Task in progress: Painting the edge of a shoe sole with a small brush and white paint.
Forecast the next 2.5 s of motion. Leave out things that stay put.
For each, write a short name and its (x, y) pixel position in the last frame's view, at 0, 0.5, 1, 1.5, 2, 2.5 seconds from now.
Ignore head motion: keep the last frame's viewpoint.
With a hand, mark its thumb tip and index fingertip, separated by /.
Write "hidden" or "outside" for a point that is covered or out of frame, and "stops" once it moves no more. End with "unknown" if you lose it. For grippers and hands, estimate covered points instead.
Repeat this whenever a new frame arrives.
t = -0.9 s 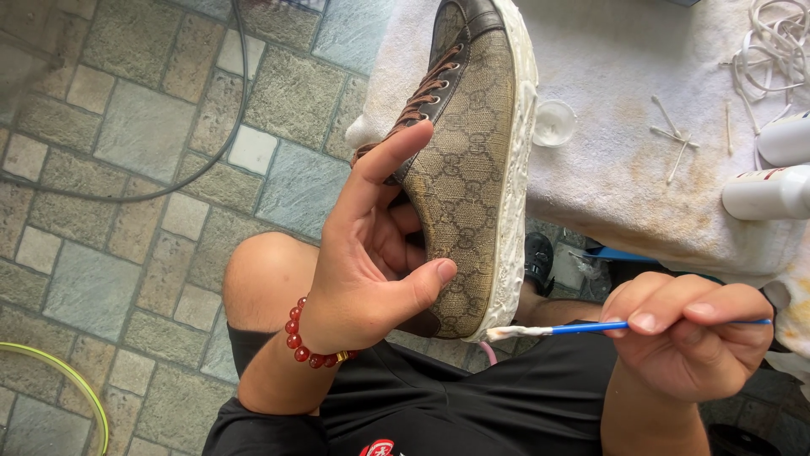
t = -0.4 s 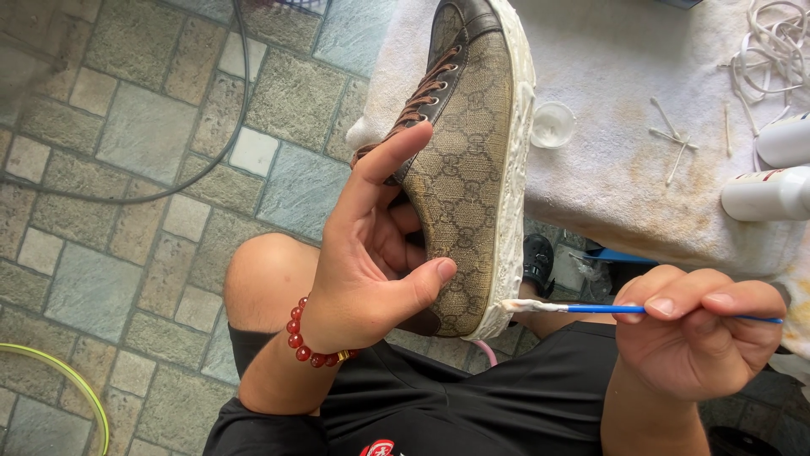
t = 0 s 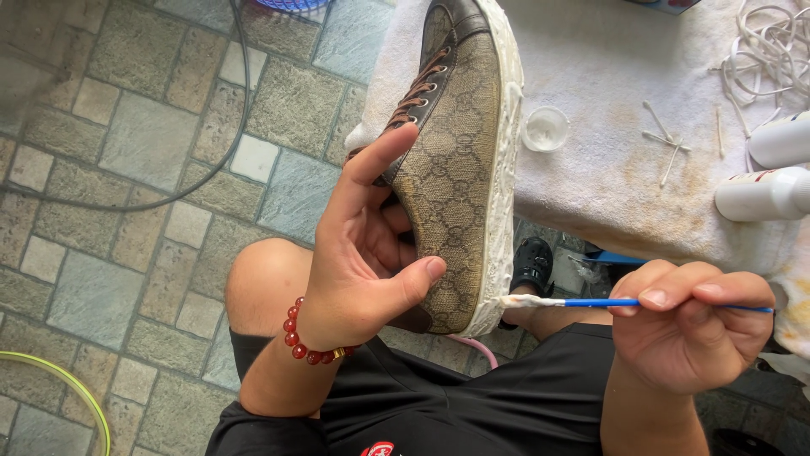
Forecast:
brown patterned sneaker with white sole: (449, 165) (450, 154) (438, 130) (429, 115) (429, 125) (466, 157)
small blue paintbrush: (633, 303) (638, 273) (627, 143) (599, 124) (635, 141) (637, 272)
left hand: (438, 259)/(404, 137) (437, 266)/(404, 146) (433, 242)/(403, 137) (419, 224)/(382, 126) (419, 220)/(382, 124) (442, 272)/(420, 172)
right hand: (707, 314)/(703, 288) (708, 283)/(704, 261) (643, 131)/(651, 128) (621, 109)/(618, 107) (682, 131)/(689, 119) (717, 283)/(706, 263)

